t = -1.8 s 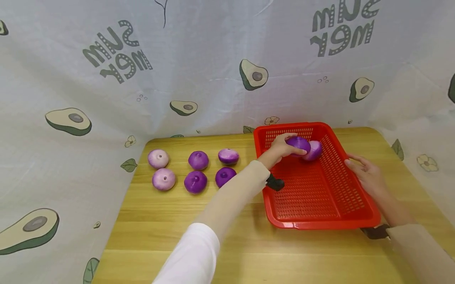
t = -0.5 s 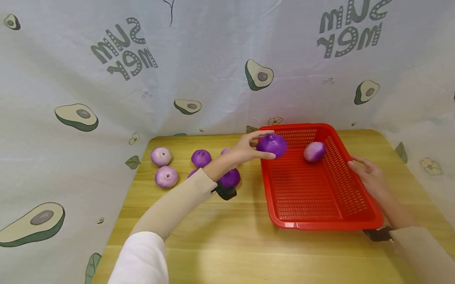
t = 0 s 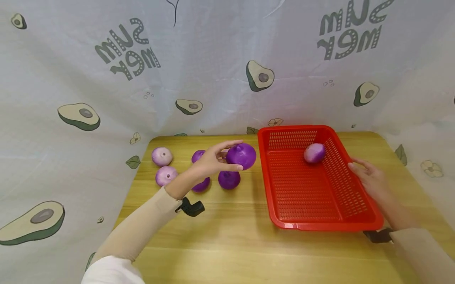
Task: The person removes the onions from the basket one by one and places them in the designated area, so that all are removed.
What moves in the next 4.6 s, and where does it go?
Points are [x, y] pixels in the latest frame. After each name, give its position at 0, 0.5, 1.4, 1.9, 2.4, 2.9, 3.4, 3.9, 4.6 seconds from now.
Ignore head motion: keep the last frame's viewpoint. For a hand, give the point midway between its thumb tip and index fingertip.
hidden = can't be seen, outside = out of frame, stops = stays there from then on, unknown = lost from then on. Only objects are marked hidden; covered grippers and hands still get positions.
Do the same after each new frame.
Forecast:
dark purple onion: [241, 156] [201, 174] [181, 196] [178, 201] stops
left hand: [251, 155] [209, 171] [188, 195] [185, 201] [183, 205] [176, 195] [183, 174] [212, 145] [270, 129]

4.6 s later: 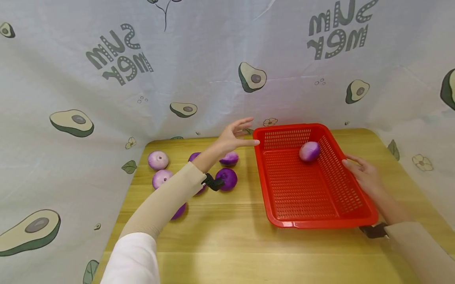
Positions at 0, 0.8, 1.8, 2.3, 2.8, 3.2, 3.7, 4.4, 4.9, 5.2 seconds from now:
purple and white onion: [309, 151] [309, 151] [309, 151] [310, 150] [310, 151] [309, 151] [310, 151] [309, 149] [315, 143] [312, 142]
left hand: [264, 129] [301, 129] [321, 144] [321, 147] [323, 149] [321, 147] [323, 147] [320, 143] [326, 137] [321, 134]

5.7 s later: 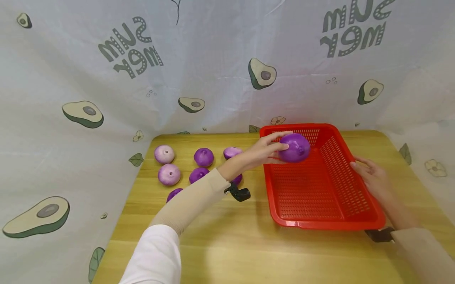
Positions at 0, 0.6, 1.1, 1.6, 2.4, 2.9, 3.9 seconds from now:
purple and white onion: [294, 148] [246, 165] [226, 186] [222, 197] [218, 201] stops
left hand: [300, 140] [251, 158] [231, 180] [226, 192] [220, 196] [220, 196] [210, 183]

